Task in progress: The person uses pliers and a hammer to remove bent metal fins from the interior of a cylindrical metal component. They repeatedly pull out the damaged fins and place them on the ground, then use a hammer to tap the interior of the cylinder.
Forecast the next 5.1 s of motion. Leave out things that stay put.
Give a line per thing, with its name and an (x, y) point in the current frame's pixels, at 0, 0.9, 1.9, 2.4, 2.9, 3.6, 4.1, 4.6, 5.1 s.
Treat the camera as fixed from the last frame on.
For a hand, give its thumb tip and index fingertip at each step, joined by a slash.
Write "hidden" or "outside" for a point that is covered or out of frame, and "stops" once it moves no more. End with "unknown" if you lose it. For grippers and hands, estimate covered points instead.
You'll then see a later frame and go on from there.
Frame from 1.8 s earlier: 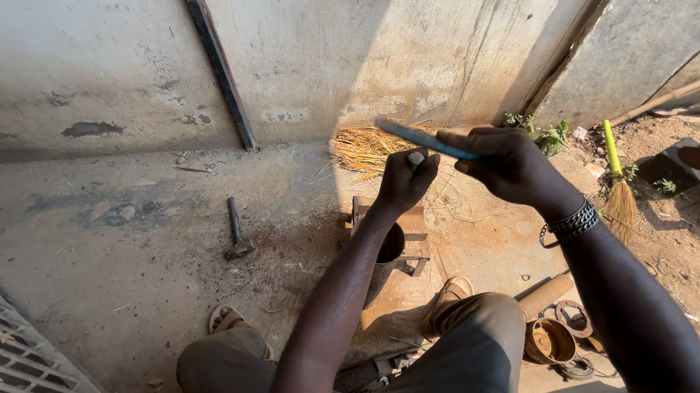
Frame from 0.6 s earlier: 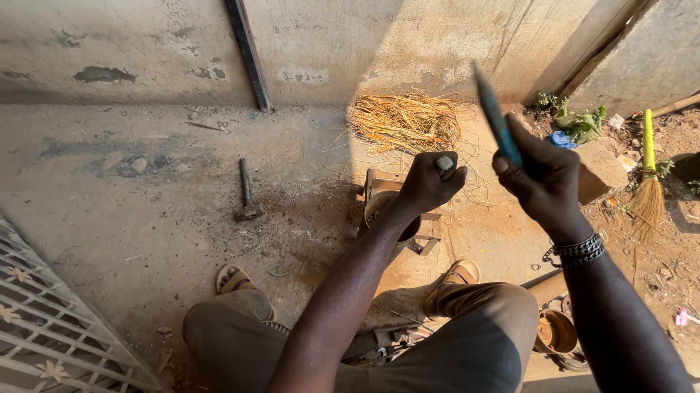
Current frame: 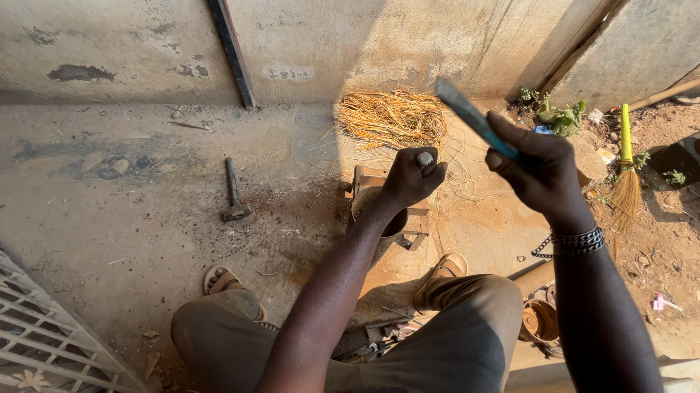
blue steel chisel: (481, 126) (544, 75) (548, 48) (490, 132) (408, 173) (428, 163) (392, 210) (599, 347) hidden
long steel rod: (423, 160) (420, 154) (417, 160) (420, 173) (406, 187) (401, 185) (377, 219) (371, 228) (355, 226)
left hand: (445, 168)/(420, 175) (442, 161)/(417, 167) (437, 166)/(412, 173) (439, 180)/(416, 185) (424, 187)/(405, 193) (418, 193)/(405, 196) (393, 225)/(380, 228) (388, 228)/(373, 233) (372, 230)/(357, 232)
right hand: (486, 161)/(490, 113) (515, 121)/(547, 53) (487, 121)/(530, 46) (475, 166)/(496, 108) (447, 200)/(428, 161) (428, 189)/(435, 142) (414, 237)/(411, 198) (580, 364)/(579, 373) outside

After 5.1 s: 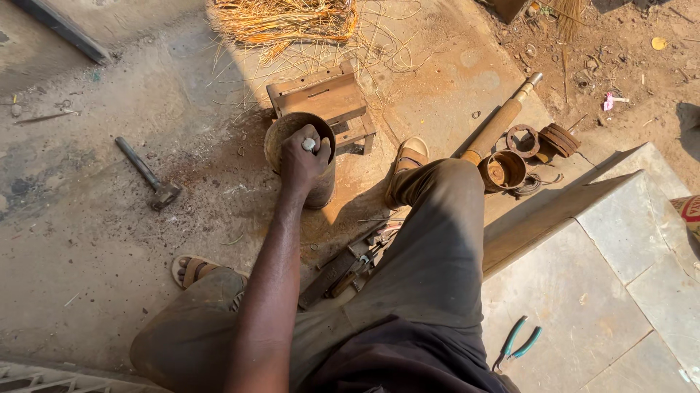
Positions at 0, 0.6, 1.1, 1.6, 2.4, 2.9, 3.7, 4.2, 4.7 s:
long steel rod: (308, 145) (260, 125) (293, 120) (355, 110) (361, 234) (396, 266) (348, 263) (326, 248) (326, 248)
left hand: (326, 142)/(313, 149) (272, 94)/(276, 121) unknown
right hand: (480, 352)/(487, 356) (489, 301)/(484, 291) (449, 172)/(447, 145) (347, 164)/(333, 150) (379, 73)/(390, 50) (379, 83)/(387, 73) (360, 90)/(361, 84) (346, 154)/(354, 143) (376, 235)/(379, 230)

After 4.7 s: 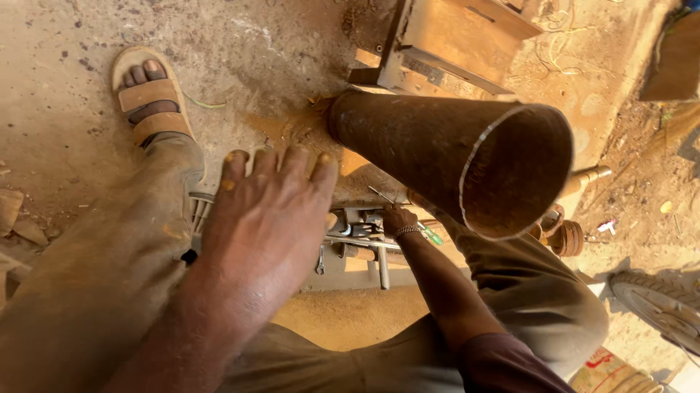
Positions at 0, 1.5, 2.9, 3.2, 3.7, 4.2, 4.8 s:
rusty cylindrical motor housing: (459, 153) (385, 112) (386, 159) (384, 159) (391, 184) (455, 297) (386, 166)
long-handled metal pliers: hidden (456, 258) (404, 107) (403, 108) (420, 131) (473, 175) (567, 249)
left hand: (302, 214)/(316, 164) (364, 145)/(360, 117) (360, 92)/(364, 74) (354, 92)/(359, 77) (368, 103)/(370, 85) (426, 157)/(423, 139) (370, 106)/(380, 87)
right hand: (372, 227)/(375, 219) (532, 285)/(542, 271) (428, 105)/(442, 99) (433, 106)/(441, 100) (398, 167)/(440, 77) (450, 162)/(503, 186) (664, 392)/(632, 365)

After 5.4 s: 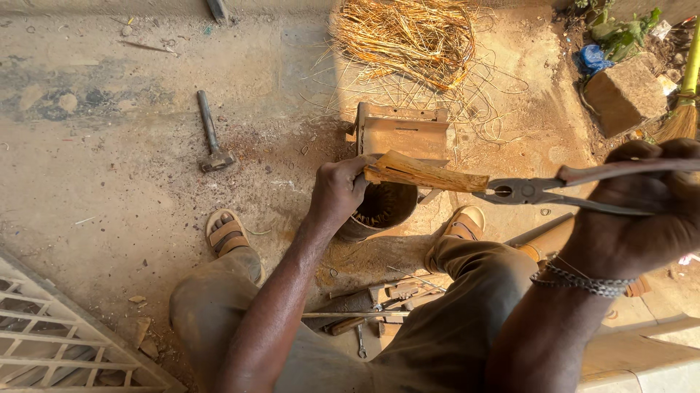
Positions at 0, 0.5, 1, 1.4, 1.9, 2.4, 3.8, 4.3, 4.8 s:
rusty cylindrical motor housing: (382, 204) (382, 204) (382, 204) (382, 204) (382, 204) (382, 204) (383, 198) (387, 190) (370, 188)
long-handled metal pliers: (574, 190) (498, 166) (486, 159) (450, 153) (440, 158) (397, 152) (367, 165) (420, 159) (495, 220)
pair of tan folded strips: (427, 175) (394, 169) (313, 136) (244, 94) (356, 112) (286, 199) (271, 186) stops
tan folded strip: hidden hidden hidden hidden hidden hidden hidden (355, 168) (392, 184)
left hand: (369, 170)/(376, 160) (357, 158)/(359, 149) (347, 152)/(340, 145) (303, 142)/(300, 136) (350, 168)/(343, 167) (290, 214)/(253, 182) (344, 203)/(338, 181) (371, 196)/(360, 157) (400, 174)/(408, 166)
right hand: (688, 184)/(694, 167) (545, 162)/(573, 133) (518, 174)/(578, 124) (492, 167)/(549, 119) (479, 172)/(526, 124) (402, 168)/(401, 135) (394, 182)/(369, 171) (471, 129)/(476, 138) (606, 298)/(600, 285)

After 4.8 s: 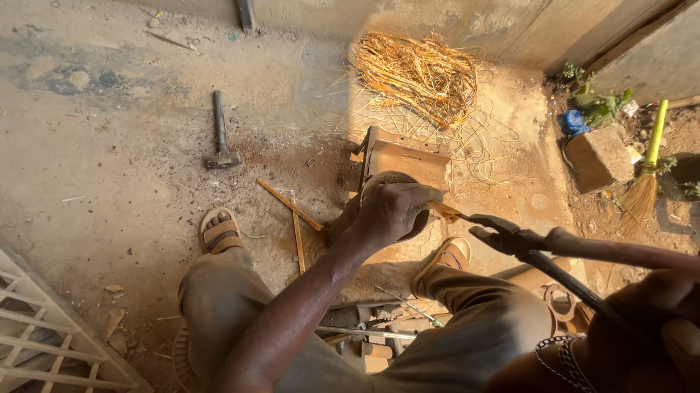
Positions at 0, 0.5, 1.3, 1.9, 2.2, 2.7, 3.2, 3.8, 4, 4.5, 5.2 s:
rusty cylindrical motor housing: (385, 213) (385, 213) (385, 213) (385, 213) (385, 213) (369, 212) (379, 215) (366, 212) (366, 212) (366, 212) (371, 207)
long-handled metal pliers: (552, 253) (427, 188) (408, 184) (409, 183) (402, 182) (392, 189) (468, 170) (417, 174) (387, 182) (380, 191) (399, 183)
tan folded strip: (440, 209) (278, 170) (284, 206) stops
tan folded strip: hidden hidden hidden hidden hidden hidden (380, 180) (261, 166) (279, 192) (259, 212) (259, 212)
left hand: (427, 202)/(436, 195) (273, 145)/(280, 143) (344, 223)/(330, 185) (348, 232)/(338, 194) (350, 236)/(342, 200) (357, 215)/(362, 174) (386, 197)/(386, 164) (286, 159)/(279, 158) (285, 167)/(248, 166) (314, 176)/(311, 156) (348, 224)/(342, 182)
right hand: (661, 335)/(662, 321) (449, 193)/(464, 162) (410, 186)/(415, 171) (408, 193)/(412, 180) (404, 190)/(403, 173) (407, 186)/(424, 173) (563, 168)/(634, 138) (425, 189)/(432, 158) (387, 193)/(392, 167) (388, 186)/(398, 175) (409, 172)/(429, 161)

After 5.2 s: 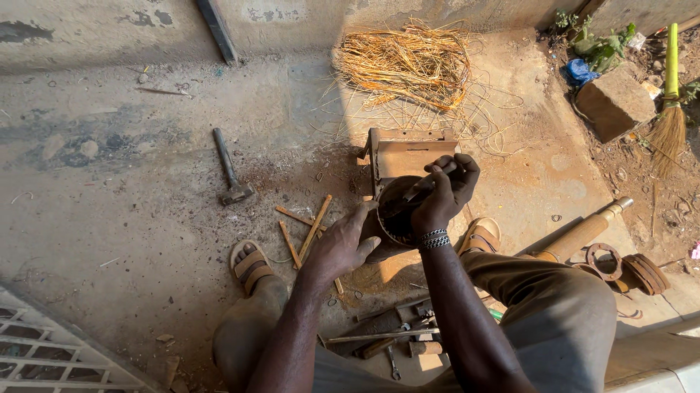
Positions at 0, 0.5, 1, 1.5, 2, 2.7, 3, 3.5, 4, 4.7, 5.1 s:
long-handled metal pliers: (424, 187) (395, 210) (475, 163) (454, 192) (530, 179) (416, 188) (408, 187) (407, 194) (492, 216) (497, 192) (446, 195)
small bunch of tan folded strips: hidden hidden (409, 182) (405, 213) (354, 194) (314, 255) (324, 264) stops
tan folded strip: hidden hidden hidden hidden hidden hidden hidden hidden (392, 204) (291, 192) hidden
left hand: (381, 239)/(366, 198) (379, 251)/(371, 203) (378, 232)/(362, 179) (397, 209)/(394, 200) (346, 163)/(346, 157) (320, 209)/(289, 176) (325, 207)/(296, 177) (337, 207)/(318, 176) (396, 197)/(403, 191) (305, 184)/(311, 180) (366, 227)/(338, 208)
right hand: (433, 172)/(451, 158) (419, 186)/(402, 182) (626, 135)/(568, 147) (495, 152)/(532, 173) (605, 192)/outside (427, 188)/(428, 173) (418, 185)/(422, 166) (453, 161)/(436, 175) (584, 219)/(651, 200) (548, 219)/(611, 122) (471, 209)/(479, 150)

